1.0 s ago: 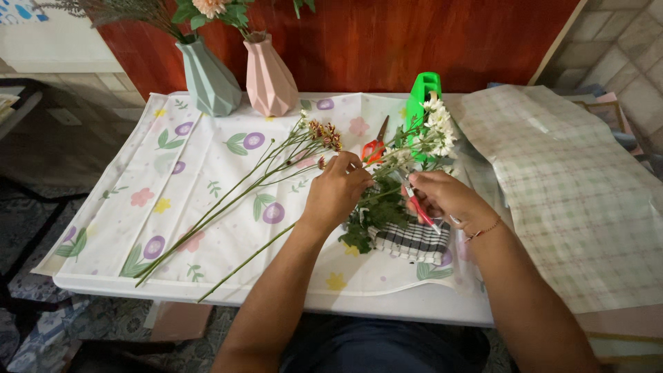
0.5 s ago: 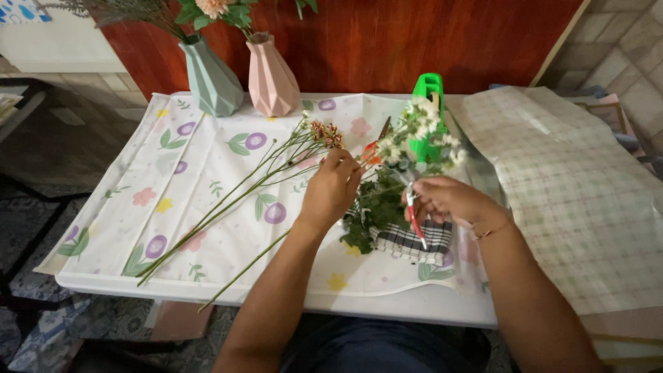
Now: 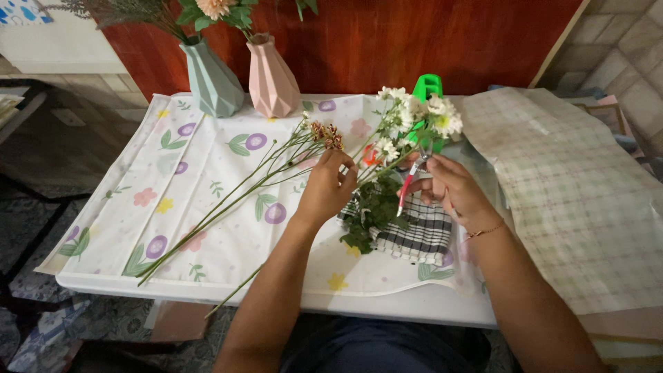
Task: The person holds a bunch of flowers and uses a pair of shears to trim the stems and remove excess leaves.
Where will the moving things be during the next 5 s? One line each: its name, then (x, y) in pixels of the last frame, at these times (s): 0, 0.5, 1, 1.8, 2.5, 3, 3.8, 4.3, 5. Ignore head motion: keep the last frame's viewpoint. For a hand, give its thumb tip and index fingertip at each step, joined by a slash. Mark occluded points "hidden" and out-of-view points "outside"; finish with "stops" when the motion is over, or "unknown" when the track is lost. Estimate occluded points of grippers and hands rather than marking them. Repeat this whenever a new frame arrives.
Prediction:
left hand: (354, 170)/(352, 168) (361, 165)/(358, 169) (362, 167)/(364, 173) (369, 172)/(369, 176) (364, 165)/(365, 176) (370, 176)/(369, 181) (366, 168)/(365, 173) (370, 178)/(369, 179) (367, 173)/(365, 174)
right hand: (430, 162)/(411, 157) (431, 162)/(408, 160) (410, 175)/(390, 171) (397, 176)/(403, 176) (399, 181)/(404, 181) (392, 185)/(403, 183) (394, 191)/(403, 190) (387, 185)/(402, 190) (391, 189)/(399, 191)

